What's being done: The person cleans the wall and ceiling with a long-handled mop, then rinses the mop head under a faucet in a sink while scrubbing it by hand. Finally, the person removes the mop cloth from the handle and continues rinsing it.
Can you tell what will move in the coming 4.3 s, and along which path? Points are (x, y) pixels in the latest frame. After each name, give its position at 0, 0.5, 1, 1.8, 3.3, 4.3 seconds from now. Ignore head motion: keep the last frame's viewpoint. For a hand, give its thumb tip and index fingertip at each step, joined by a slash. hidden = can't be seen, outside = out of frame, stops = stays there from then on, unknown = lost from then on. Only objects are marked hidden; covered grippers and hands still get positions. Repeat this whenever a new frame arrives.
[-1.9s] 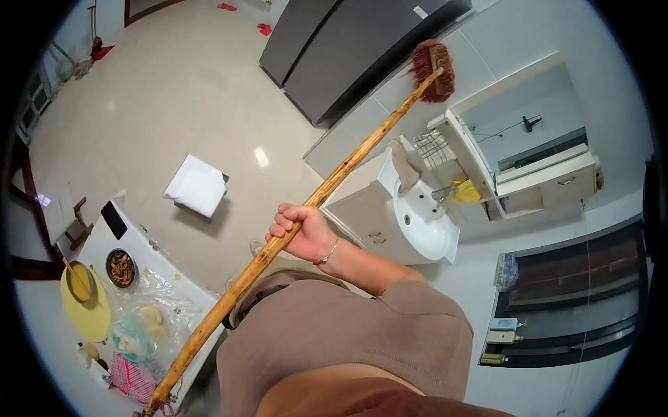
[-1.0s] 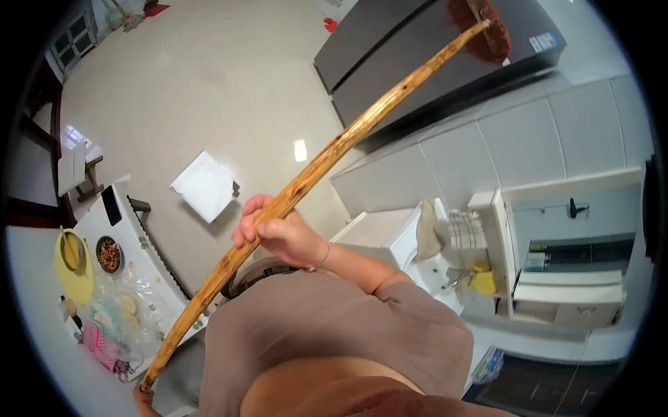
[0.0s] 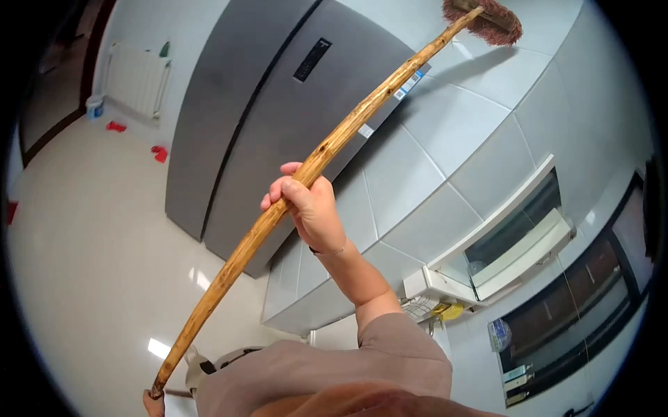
wooden-handled mop with reddish-brown head: (324, 154) (365, 120) (360, 25) (340, 21) (317, 9) outside
left hand: (163, 395)/(155, 397) (164, 300)/(159, 300) (238, 136)/(233, 131) (207, 135)/(208, 129) (214, 102)/(215, 98) (205, 70)/(203, 66)
right hand: (287, 181)/(285, 171) (326, 110)/(328, 108) (415, 11)/(416, 18) (272, 51)/(279, 49) (284, 28)/(291, 31) (285, 4)/(283, 9)

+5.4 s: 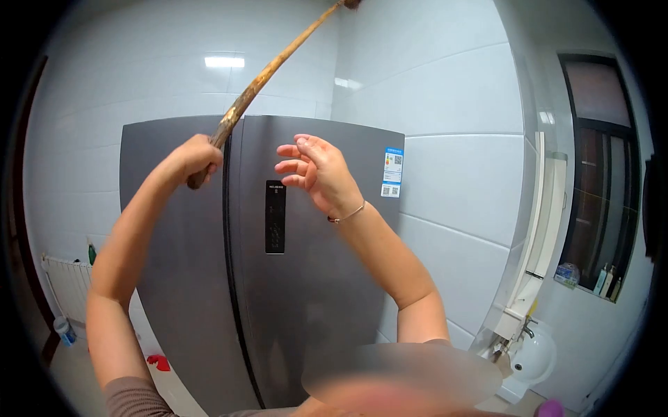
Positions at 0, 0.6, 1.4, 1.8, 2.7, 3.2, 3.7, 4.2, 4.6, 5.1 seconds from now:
wooden-handled mop with reddish-brown head: (277, 63) (252, 74) (162, 152) (193, 125) (252, 168) (320, 160) (321, 332) (291, 394) (233, 343) (199, 307)
left hand: (216, 160)/(211, 157) (194, 173)/(187, 173) (82, 356)/(73, 342) (116, 343)/(106, 333) outside (223, 407)/(218, 400) outside unknown
right hand: (301, 137)/(294, 138) (278, 147)/(268, 153) (178, 147)/(171, 162) (197, 138)/(193, 149) (170, 302)/(172, 313) (234, 282)/(232, 282) outside outside (141, 408)/(146, 416) (135, 384)/(137, 393)

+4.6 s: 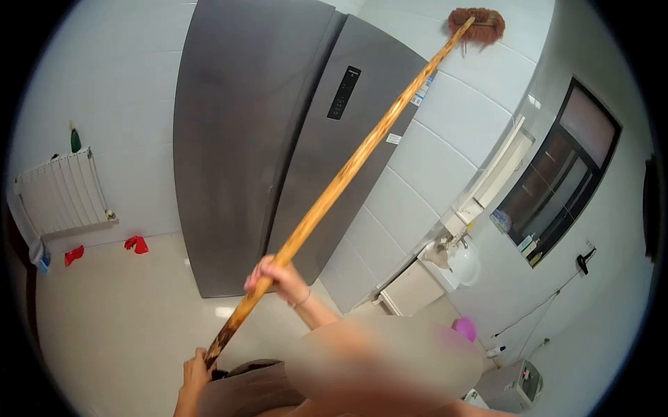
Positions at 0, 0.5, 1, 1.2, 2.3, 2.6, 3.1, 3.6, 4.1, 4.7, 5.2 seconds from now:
wooden-handled mop with reddish-brown head: (342, 179) (349, 149) (332, 156) (329, 119) (353, 49) (375, 38) (403, 34) (299, 105) (390, 138) (347, 249) (285, 314)
left hand: (213, 361)/(205, 353) (225, 357)/(218, 351) (207, 371)/(202, 365) (221, 322)/(215, 316) (144, 390)/(123, 368) (284, 195)/(265, 185) (57, 333)/(82, 347) unknown
right hand: (264, 264)/(264, 273) (280, 229)/(276, 241) (261, 232)/(259, 247) (298, 129)/(295, 146) (310, 38)/(283, 53) (340, 18)/(326, 24) outside/(310, 7) (190, 111)/(180, 151) (347, 133)/(348, 153) (261, 345)/(260, 351) (200, 389)/(198, 392)

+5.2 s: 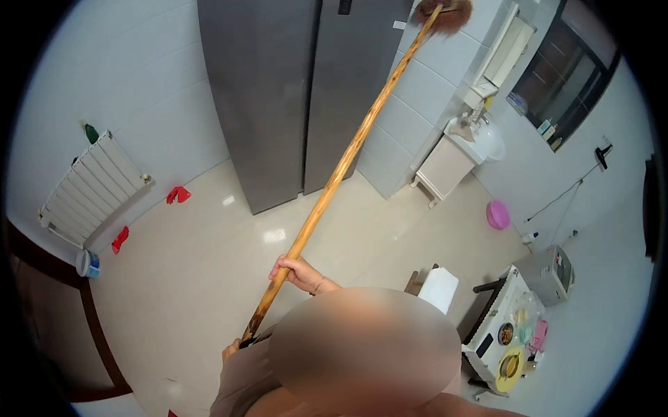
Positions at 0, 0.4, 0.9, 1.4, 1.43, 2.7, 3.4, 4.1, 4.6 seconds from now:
wooden-handled mop with reddish-brown head: (342, 167) (333, 202) (375, 163) (357, 194) (354, 197) (328, 200) (312, 237) (326, 252) (337, 252)
left hand: (249, 345)/(241, 343) (244, 366)/(237, 365) (262, 325)/(258, 323) (242, 344)/(238, 343) (239, 347)/(235, 346) (238, 346)/(235, 345) (242, 374)/(236, 371) (249, 381)/(243, 378) (244, 383)/(237, 382)
right hand: (280, 259)/(279, 264) (273, 289)/(271, 294) (305, 245)/(301, 251) (295, 252)/(293, 253) (292, 256)/(289, 258) (283, 245)/(286, 249) (278, 277)/(280, 278) (291, 289)/(294, 291) (287, 298)/(290, 301)

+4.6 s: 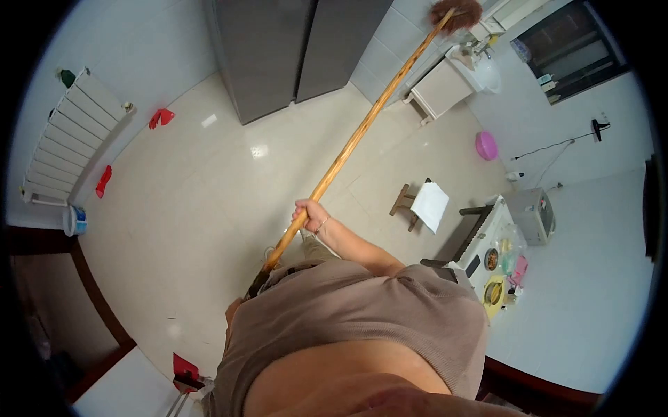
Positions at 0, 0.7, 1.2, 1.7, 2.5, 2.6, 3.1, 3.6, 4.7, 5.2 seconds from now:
wooden-handled mop with reddish-brown head: (349, 148) (326, 165) (330, 148) (333, 163) (335, 181) (341, 179) (371, 169) (377, 167) (366, 178) (406, 114)
left hand: (254, 301)/(246, 301) (272, 291)/(263, 293) (267, 291)/(258, 293) (252, 305)/(242, 306) (246, 317)/(236, 318) (246, 313)/(236, 315) (294, 283)/(283, 285) (280, 313)/(270, 314) (257, 338)/(247, 339) (274, 281)/(263, 281)
right hand: (296, 198)/(298, 201) (301, 196)/(304, 197) (294, 194)/(297, 196) (290, 213)/(293, 215) (300, 210)/(301, 214) (306, 205)/(308, 210) (353, 179)/(353, 184) (367, 185)/(366, 185) (345, 219)/(344, 220) (378, 172)/(376, 173)

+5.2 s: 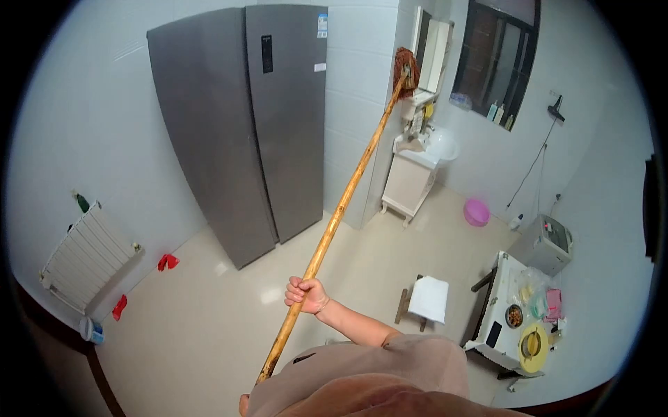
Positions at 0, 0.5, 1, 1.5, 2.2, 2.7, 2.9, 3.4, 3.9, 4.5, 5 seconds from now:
wooden-handled mop with reddish-brown head: (332, 226) (344, 141) (336, 129) (324, 231) (344, 292) (390, 242) (399, 221) (398, 173) (394, 156) (419, 149) (425, 150)
left hand: (258, 393)/(249, 394) (281, 319)/(273, 318) (278, 312)/(273, 312) (256, 403)/(250, 403) outside (304, 361)/(299, 368) (319, 335)/(314, 336) (333, 234)/(327, 234) (280, 185)/(273, 181) (378, 158)/(361, 158) (421, 150)/(413, 147)
right hand: (301, 283)/(302, 285) (320, 184)/(319, 185) (309, 177)/(308, 178) (294, 294)/(292, 293) (313, 333)/(315, 333) (366, 261)/(367, 264) (378, 236)/(379, 237) (381, 186)/(381, 187) (408, 161)/(400, 160) (428, 142)/(421, 140) (436, 145)/(433, 149)

